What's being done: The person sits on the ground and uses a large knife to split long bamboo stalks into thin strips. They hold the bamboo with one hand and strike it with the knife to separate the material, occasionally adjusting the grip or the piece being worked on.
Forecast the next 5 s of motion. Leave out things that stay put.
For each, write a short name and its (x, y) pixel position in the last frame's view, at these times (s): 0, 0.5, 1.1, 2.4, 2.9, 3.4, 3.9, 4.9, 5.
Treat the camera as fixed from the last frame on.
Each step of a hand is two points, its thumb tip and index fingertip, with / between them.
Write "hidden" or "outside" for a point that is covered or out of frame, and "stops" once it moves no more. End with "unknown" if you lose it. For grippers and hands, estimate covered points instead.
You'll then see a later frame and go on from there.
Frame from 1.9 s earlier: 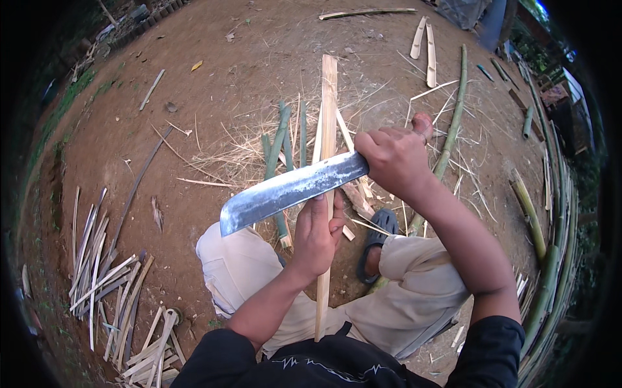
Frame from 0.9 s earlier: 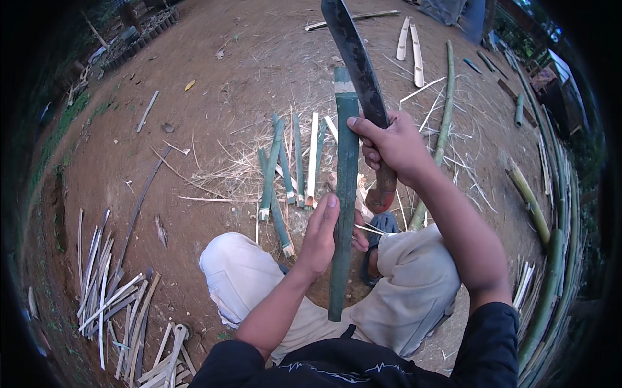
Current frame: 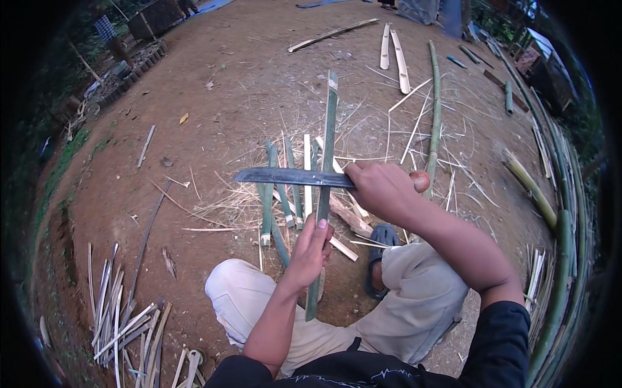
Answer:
large machete with reddish wooden handle: (319, 178) (330, 148) (336, 163) (398, 104) (312, 173) (303, 151) (298, 101) (291, 219) (297, 218)
bamboo slat, green outside and pale inside: (324, 194) (335, 197) (329, 200) (344, 183) (241, 190) (222, 211) (284, 181) (287, 134) (294, 132)
left hand: (323, 219)/(335, 217) (337, 233)/(336, 210) (331, 236)/(327, 211) (319, 233)/(347, 222) (251, 211)/(258, 185) (196, 246)/(166, 240) (266, 232)/(268, 252) (286, 192)/(315, 207) (289, 192)/(317, 210)
right hand: (352, 186)/(356, 178) (372, 139)/(375, 139) (384, 144)/(387, 147) (400, 147)/(413, 155) (301, 211)/(312, 208) (308, 190)/(310, 178) (319, 139)/(322, 133) (330, 209)/(333, 198) (331, 205)/(333, 197)

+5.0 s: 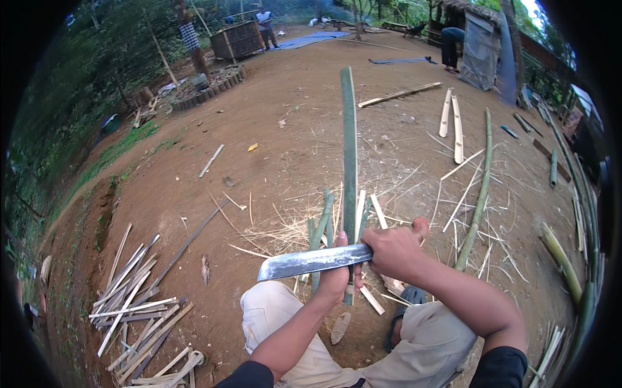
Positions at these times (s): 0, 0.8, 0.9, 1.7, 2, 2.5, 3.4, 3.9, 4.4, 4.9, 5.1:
large machete with reddish wooden handle: (338, 257) (367, 214) (375, 202) (455, 166) (476, 168) (380, 206) (399, 189) (426, 175) (385, 203) (336, 267) (335, 272)
bamboo slat, green outside and pale inside: (350, 184) (366, 197) (369, 199) (408, 243) (416, 252) (380, 232) (381, 229) (395, 220) (380, 205) (342, 204) (342, 206)
left hand: (337, 233)/(356, 253) (347, 248)/(360, 274) (350, 251)/(364, 278) (371, 294)/(370, 321) (380, 296)/(374, 320) (377, 279)/(368, 293) (375, 275)/(369, 294) (367, 268)/(376, 285) (359, 261)/(366, 284) (364, 273)/(359, 276) (364, 277)/(359, 278)
right hand: (369, 252)/(372, 245) (400, 213)/(403, 211) (407, 210)/(409, 208) (471, 190)/(468, 191) (466, 192)/(469, 197) (397, 223)/(404, 227) (385, 214)/(393, 223) (405, 196)/(410, 204) (388, 221)/(397, 228) (366, 267)/(367, 253) (365, 270)/(366, 260)

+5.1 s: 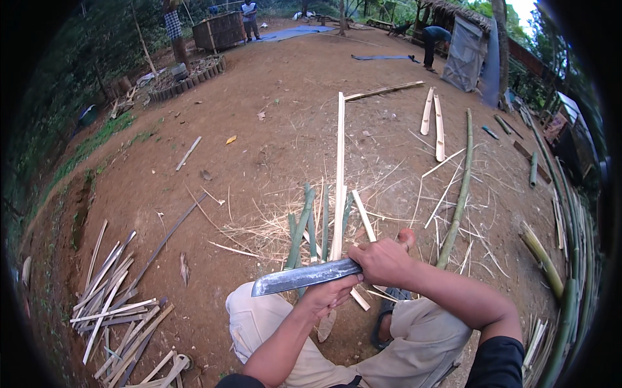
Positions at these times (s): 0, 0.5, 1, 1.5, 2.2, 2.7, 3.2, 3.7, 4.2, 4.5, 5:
large machete with reddish wooden handle: (328, 271) (341, 242) (396, 167) (415, 173) (431, 195) (388, 198) (389, 202) (359, 214) (335, 253) (340, 270) (376, 190)
bamboo slat, green outside and pale inside: (339, 204) (347, 211) (374, 226) (389, 239) (366, 227) (358, 226) (364, 232) (346, 234) (353, 220) (356, 222) (368, 227)
left hand: (361, 276)/(355, 277) (368, 287)/(348, 280) (378, 304)/(361, 296) (381, 317)/(365, 309) (368, 283)/(368, 293) (359, 277)/(362, 292) (362, 276)/(372, 289) (347, 261)/(357, 271) (355, 269)/(361, 282) (358, 272)/(362, 286) (364, 283)/(364, 298)
right hand: (359, 269)/(360, 259) (372, 236)/(375, 236) (413, 192)/(414, 195) (437, 191)/(436, 191) (417, 200)/(411, 213) (363, 217)/(369, 220) (364, 221)/(373, 221) (373, 233)/(382, 232) (375, 249)/(375, 246) (378, 257)/(379, 253) (400, 214)/(402, 213)

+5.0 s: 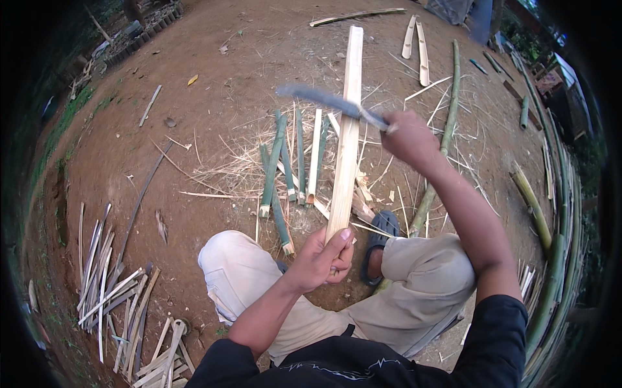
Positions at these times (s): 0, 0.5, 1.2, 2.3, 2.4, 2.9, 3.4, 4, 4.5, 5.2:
large machete with reddish wooden handle: (355, 111) (435, 86) (314, 187) (313, 175) (346, 119) (377, 114) (395, 99) (392, 95) (383, 83) (326, 156)
bamboo slat, green outside and pale inside: (347, 155) (391, 167) (327, 158) (328, 159) (335, 157) (357, 170) (360, 190) (353, 158) (310, 147) (329, 154)
left hand: (347, 225)/(348, 243) (362, 246)/(360, 262) (337, 212)/(344, 222) (339, 221)/(340, 228) (340, 223)/(340, 229) (353, 241)/(353, 245) (345, 269)/(347, 272) (338, 256)/(348, 257) (305, 205)/(330, 211) (336, 218)/(348, 224)
right hand: (385, 139)/(388, 137) (437, 117)/(437, 115) (356, 178)/(357, 175) (358, 160)/(358, 160) (367, 153)/(366, 154) (395, 142)/(393, 141) (411, 137)/(413, 139) (359, 109)/(365, 121) (366, 120)/(370, 125) (374, 154)/(374, 152)

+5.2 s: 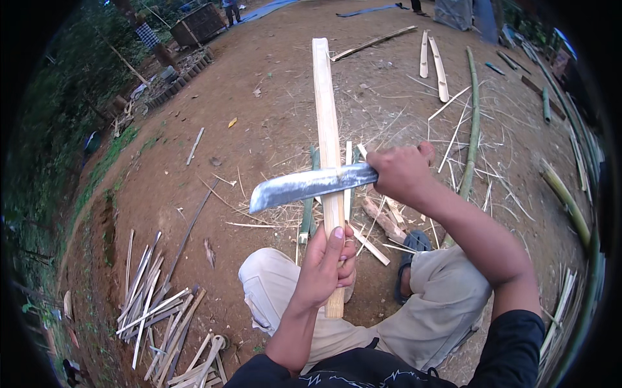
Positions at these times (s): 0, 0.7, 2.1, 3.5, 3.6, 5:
large machete with reddish wooden handle: (338, 178) (325, 222) (327, 190) (391, 130) (390, 130) (325, 217)
bamboo slat, green outside and pale inside: (331, 175) (325, 185) (325, 203) (324, 215) (324, 212) (323, 217)
left hand: (340, 225)/(354, 231) (329, 235)/(345, 241) (334, 247)/(349, 254) (322, 268)/(338, 273) (322, 266)/(339, 271) (335, 230)/(345, 229)
right hand: (378, 172)/(380, 170) (363, 205)/(365, 204) (367, 189)/(368, 188) (388, 158)/(394, 162) (382, 156)/(388, 162) (348, 207)/(351, 198)

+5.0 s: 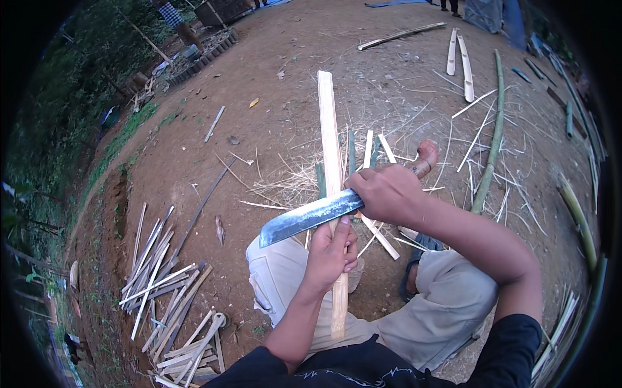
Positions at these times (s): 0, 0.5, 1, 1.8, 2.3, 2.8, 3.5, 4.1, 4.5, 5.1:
large machete with reddish wooden handle: (338, 204) (375, 112) (381, 95) (329, 211) (339, 172) (325, 222) (327, 219) (343, 183) (343, 186) (402, 113)
bamboo slat, green outside and pale inside: (335, 204) (363, 212) (356, 214) (332, 214) (334, 218) (326, 214) (335, 222) (341, 220) (340, 233) (338, 214)
left hand: (347, 218)/(357, 218) (365, 243)/(368, 247) (364, 260)/(366, 262) (347, 237)/(353, 243) (351, 246)/(355, 250) (338, 229)/(346, 234) (345, 233)/(351, 241) (351, 233)/(357, 238) (351, 259)/(355, 263) (334, 248)/(351, 254)
right hand: (362, 196)/(366, 187) (402, 126)/(402, 131) (408, 117)/(407, 124) (361, 197)/(367, 197) (378, 160)/(379, 162) (358, 207)/(363, 208) (362, 207)/(364, 205) (374, 175)/(378, 177) (370, 162)/(373, 164) (388, 136)/(398, 146)

